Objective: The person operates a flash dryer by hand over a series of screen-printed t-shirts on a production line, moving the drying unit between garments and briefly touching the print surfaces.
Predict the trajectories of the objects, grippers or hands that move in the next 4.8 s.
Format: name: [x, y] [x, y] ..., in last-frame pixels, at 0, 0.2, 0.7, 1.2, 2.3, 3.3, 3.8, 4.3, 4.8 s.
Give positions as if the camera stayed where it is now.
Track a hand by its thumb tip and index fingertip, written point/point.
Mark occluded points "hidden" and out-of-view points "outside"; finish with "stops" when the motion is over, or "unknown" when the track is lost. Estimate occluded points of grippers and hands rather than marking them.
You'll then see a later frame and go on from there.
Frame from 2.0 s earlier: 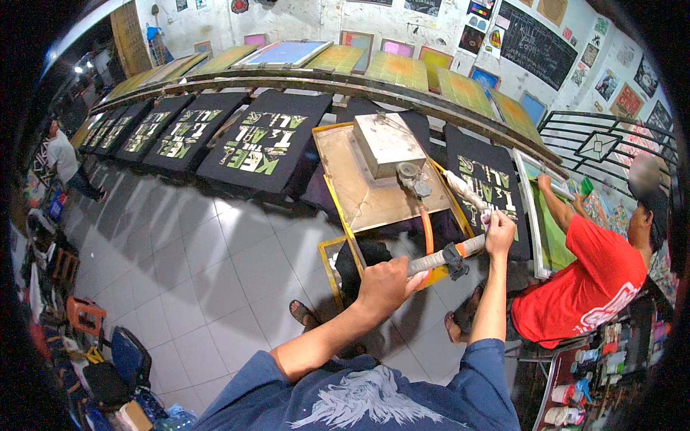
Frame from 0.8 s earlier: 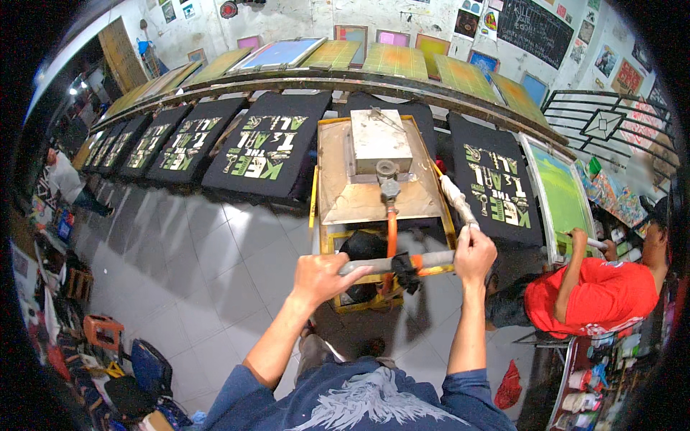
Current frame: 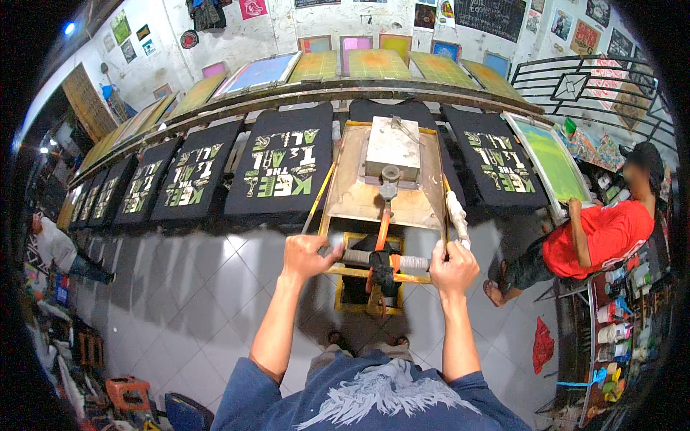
flash dryer with metal hood and yellow frame: [385, 196] [382, 197] [388, 192] [383, 183] [354, 165] [293, 171] [283, 156] [282, 156] [271, 161]
left hand: [343, 247]/[323, 251] [341, 244]/[320, 251] [337, 243]/[322, 254] [317, 235]/[304, 243] [285, 148]/[285, 149] [229, 207]/[229, 209] [229, 205]/[231, 207] [226, 208]/[230, 210] [212, 233]/[214, 235]
right hand: [441, 243]/[447, 259] [437, 246]/[444, 259] [436, 245]/[445, 261] [421, 250]/[430, 267] [300, 220]/[315, 223] [319, 240]/[321, 249] [340, 190]/[343, 198] [335, 189]/[341, 198] [332, 218]/[333, 223]

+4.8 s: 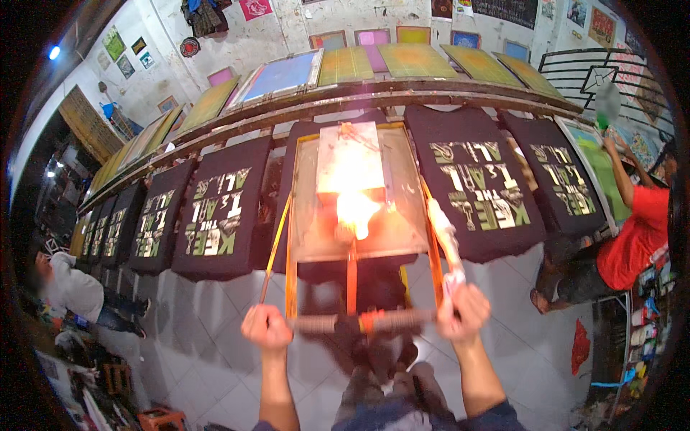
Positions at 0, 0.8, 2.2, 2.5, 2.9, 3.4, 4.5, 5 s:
flash dryer with metal hood and yellow frame: [354, 213] [352, 237] [349, 219] [335, 207] [332, 204] [328, 219] [303, 207] [296, 207]
left hand: [273, 314]/[276, 316] [273, 328]/[274, 331] [210, 266]/[205, 267] [198, 255]/[195, 247] [195, 244]/[195, 238] [227, 253]/[234, 254] [265, 244]/[263, 249] [265, 235]/[261, 239]
right hand: [453, 297]/[454, 304] [455, 317]/[458, 326] [342, 288]/[353, 288] [320, 290]/[332, 286] [319, 288]/[328, 283] [378, 273]/[381, 284] [421, 261]/[422, 276] [398, 260]/[406, 272]

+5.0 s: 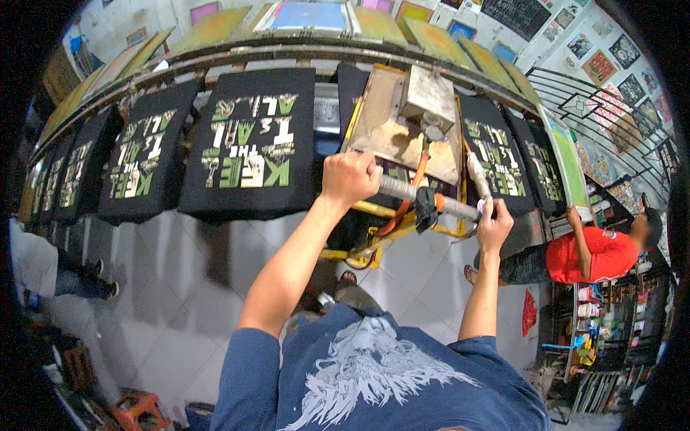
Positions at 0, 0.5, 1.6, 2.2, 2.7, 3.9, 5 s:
flash dryer with metal hood and yellow frame: [412, 142] [411, 152] [415, 140] [430, 137] [421, 142] [409, 136] [383, 137]
left hand: [375, 164]/[368, 168] [377, 162]/[372, 166] [356, 156]/[353, 161] [341, 158]/[339, 162] [330, 188]/[327, 193] [320, 201]/[319, 205] [319, 200]/[318, 204]
right hand: [489, 200]/[491, 209] [477, 197]/[495, 186] [462, 195]/[465, 207] [454, 197]/[458, 212] [452, 206]/[458, 219] [446, 186]/[452, 194] [419, 164]/[428, 153]

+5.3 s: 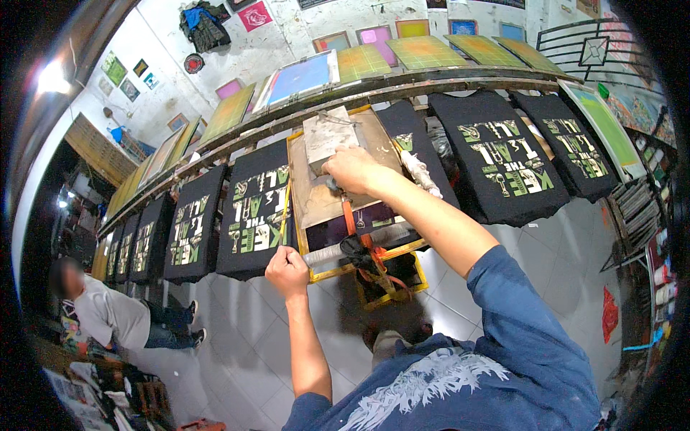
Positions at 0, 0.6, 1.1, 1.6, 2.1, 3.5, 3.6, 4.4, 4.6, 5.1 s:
flash dryer with metal hood and yellow frame: [340, 183] [340, 187] [344, 183] [350, 179] [340, 183] [400, 218] [401, 220] [416, 241] stops
left hand: [287, 251]/[292, 254] [288, 251]/[291, 253] [288, 249]/[292, 251] [284, 255]/[288, 257] [293, 254]/[298, 257] [373, 313]/[375, 311] [372, 312]/[374, 310] [350, 299]/[352, 297] stops
right hand: [338, 177]/[334, 172] [337, 178]/[335, 173] [337, 180]/[333, 168] [399, 220]/[415, 222] [416, 212]/[424, 221] [512, 294]/[514, 301] [511, 294]/[513, 301] [491, 288]/[497, 299] [491, 288]/[497, 298] [498, 289]/[498, 297]

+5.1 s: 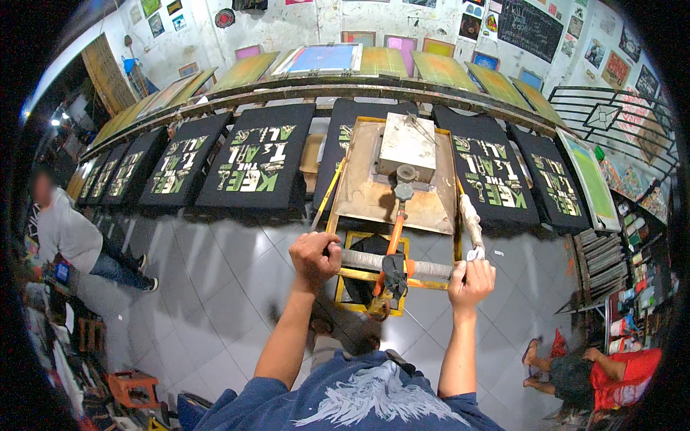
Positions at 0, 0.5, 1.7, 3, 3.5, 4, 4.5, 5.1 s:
flash dryer with metal hood and yellow frame: [397, 196] [386, 193] [389, 186] [338, 181] [338, 178] [313, 181] [314, 192] [319, 183]
left hand: [331, 244]/[333, 242] [336, 246]/[338, 246] [331, 244]/[332, 243] [265, 256]/[258, 270] [257, 257]/[256, 268] [278, 262]/[275, 270] [126, 329]/[109, 342] [286, 255]/[284, 259]
right hand: [464, 264]/[463, 272] [472, 261]/[472, 263] [464, 262]/[465, 277] [403, 252]/[410, 262] [398, 249]/[405, 261] [416, 244]/[420, 246] [423, 229]/[428, 238] [415, 246]/[417, 255]

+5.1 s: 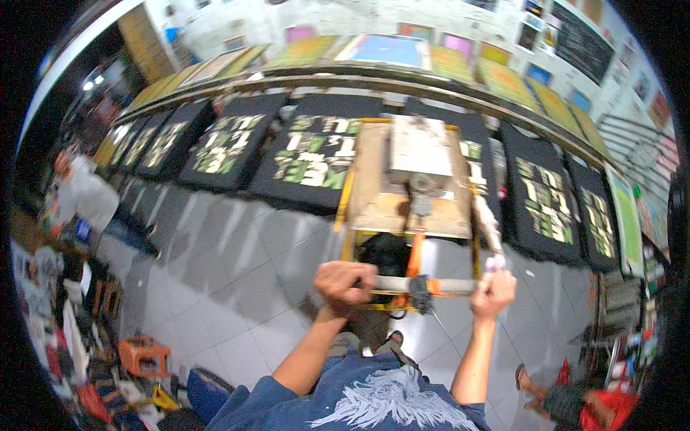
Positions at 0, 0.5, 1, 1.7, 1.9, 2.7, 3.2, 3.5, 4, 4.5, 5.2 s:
flash dryer with metal hood and yellow frame: [413, 199] [424, 202] [427, 203] [423, 200] [413, 198] [335, 207] [302, 208] [317, 184] [314, 152] [316, 133] [332, 142]
left hand: [374, 274]/[368, 275] [348, 264]/[345, 277] [341, 263]/[341, 275] [344, 268]/[339, 279] [337, 264]/[334, 271] [252, 233]/[245, 240] [223, 268]/[217, 280] [236, 249]/[238, 260] [245, 193]/[245, 203] [251, 153]/[250, 161] [243, 156]/[241, 165]
right hand: [489, 276]/[488, 285] [476, 279]/[480, 288] [474, 278]/[477, 285] [478, 278]/[481, 289] [471, 279]/[473, 293] [341, 315]/[340, 318] [332, 313]/[335, 321] [360, 280]/[364, 290] [354, 216]/[358, 228] [337, 180]/[339, 190] [403, 221]/[427, 208]

